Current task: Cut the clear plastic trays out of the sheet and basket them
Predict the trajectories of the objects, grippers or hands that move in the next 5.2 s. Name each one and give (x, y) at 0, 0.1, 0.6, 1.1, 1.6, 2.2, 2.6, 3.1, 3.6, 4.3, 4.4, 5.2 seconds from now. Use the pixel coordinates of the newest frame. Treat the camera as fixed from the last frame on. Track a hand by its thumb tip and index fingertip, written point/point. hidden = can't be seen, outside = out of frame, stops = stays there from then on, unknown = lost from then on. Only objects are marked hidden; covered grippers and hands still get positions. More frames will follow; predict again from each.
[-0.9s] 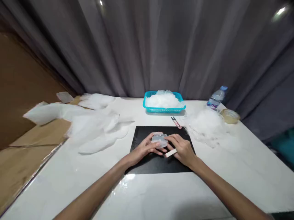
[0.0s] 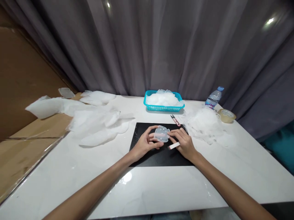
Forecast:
small clear plastic tray: (161, 134) (161, 134) (160, 130) (160, 130) (162, 137) (163, 138) (163, 140) (161, 144) (159, 145) (161, 147) stops
white craft knife: (175, 145) (175, 145) (169, 138) (171, 143) (177, 153) (178, 156) (184, 157) (185, 157) (184, 161) (189, 153) (189, 153) (186, 146)
left hand: (164, 144)/(160, 128) (164, 144)/(160, 128) (161, 135)/(157, 124) (161, 137)/(156, 126) (161, 139)/(154, 135) (161, 141)/(155, 136) (160, 144)/(156, 138) (163, 142)/(161, 136) (165, 143)/(165, 141) (167, 145)/(167, 143) (167, 145)/(168, 142) (164, 143)/(164, 146)
right hand: (171, 136)/(168, 135) (171, 136)/(168, 134) (168, 129)/(164, 128) (169, 132)/(167, 129) (171, 138)/(170, 134) (174, 140)/(173, 136) (173, 140)/(175, 136) (172, 142)/(173, 135) (171, 144)/(172, 136) (171, 143)/(169, 140) (171, 142)/(170, 140) (170, 143)/(168, 145)

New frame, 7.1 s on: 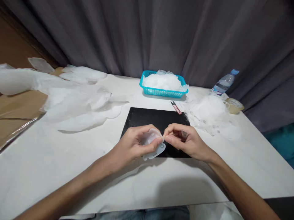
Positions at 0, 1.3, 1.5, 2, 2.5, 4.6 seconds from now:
small clear plastic tray: (153, 144) (154, 139) (154, 138) (155, 139) (154, 135) hidden
white craft knife: (184, 134) (184, 130) (185, 130) (184, 129) (179, 136) (162, 131)
left hand: (162, 140)/(158, 144) (163, 131)/(160, 132) (163, 131)/(160, 132) (163, 131)/(160, 134) (159, 128)/(148, 133) unknown
right hand: (165, 139)/(165, 141) (165, 136)/(168, 141) (166, 135)/(170, 140) (166, 132)/(170, 137) (162, 144)/(168, 145) (162, 124)/(164, 129)

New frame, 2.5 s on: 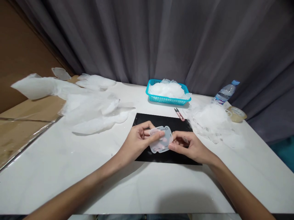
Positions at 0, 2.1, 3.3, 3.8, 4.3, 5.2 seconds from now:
white craft knife: (184, 142) (167, 136) (165, 140) (164, 140) (168, 138) hidden
clear plastic sheet of molded trays: (93, 110) (93, 110) (92, 111) (92, 90) (110, 99) (147, 119)
translucent molded plastic sheet: (84, 106) (84, 106) (101, 102) (98, 77) (114, 86) (148, 103)
right hand: (168, 148)/(173, 150) (167, 129)/(169, 135) (165, 133)/(167, 138) (165, 134)/(166, 138) (164, 132)/(165, 136) (170, 125)/(165, 129)

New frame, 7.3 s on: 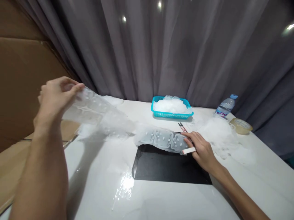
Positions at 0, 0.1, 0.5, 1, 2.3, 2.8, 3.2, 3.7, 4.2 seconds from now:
white craft knife: (189, 150) (190, 149) (197, 140) (188, 142) (153, 151) (177, 135) (183, 132) (194, 113) (194, 116)
clear plastic sheet of molded trays: (160, 139) (160, 140) (166, 140) (163, 144) (162, 152) (173, 158) (162, 145) (166, 126) (167, 157)
translucent molded plastic sheet: (96, 113) (99, 115) (110, 123) (126, 136) (124, 134) (98, 118) (101, 123) stops
right hand: (186, 141)/(181, 136) (188, 139)/(182, 135) (194, 135)/(191, 138) (190, 139)/(185, 138) (153, 144)/(155, 146) (171, 139)/(171, 140) (171, 128)/(173, 128) (180, 116)/(179, 108) (184, 126)/(188, 127)

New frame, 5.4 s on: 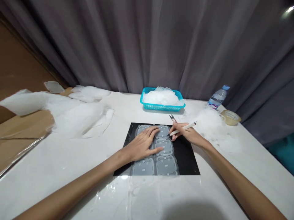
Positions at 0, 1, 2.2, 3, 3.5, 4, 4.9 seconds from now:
white craft knife: (183, 128) (178, 138) (181, 144) (194, 131) (180, 142) (181, 151) (176, 153)
small clear plastic tray: (162, 131) (162, 131) (162, 133) (161, 130) (158, 129) (159, 131) (148, 118)
left hand: (163, 148)/(161, 130) (164, 146)/(162, 132) (165, 145)/(160, 127) (165, 130)/(160, 131) (165, 129)/(161, 132) (166, 129)/(161, 133) (152, 115)/(148, 118)
right hand: (174, 125)/(170, 133) (165, 141)/(166, 143) (167, 134)/(165, 135) (174, 123)/(169, 122) (168, 131)/(165, 132) (171, 133)/(166, 135) (170, 133)/(168, 137)

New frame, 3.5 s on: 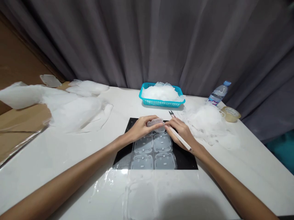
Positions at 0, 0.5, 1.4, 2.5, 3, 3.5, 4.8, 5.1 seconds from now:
white craft knife: (178, 137) (179, 146) (175, 148) (178, 138) (182, 135) (171, 142) stops
small clear plastic tray: (156, 124) (157, 127) (147, 114) (155, 122) (153, 121) (154, 116) (152, 121) (153, 121)
left hand: (164, 124)/(160, 127) (165, 125)/(159, 129) (151, 110)/(146, 114) (164, 122)/(162, 126) (163, 119)/(161, 123) (162, 113)/(159, 117) (156, 123)/(151, 123) (155, 124)/(147, 125)
right hand: (167, 126)/(164, 127) (169, 128)/(165, 130) (168, 129)/(166, 133) (166, 125)/(163, 126) (172, 122)/(168, 124) (159, 130)/(157, 129) (158, 130)/(158, 133) (160, 128)/(159, 131)

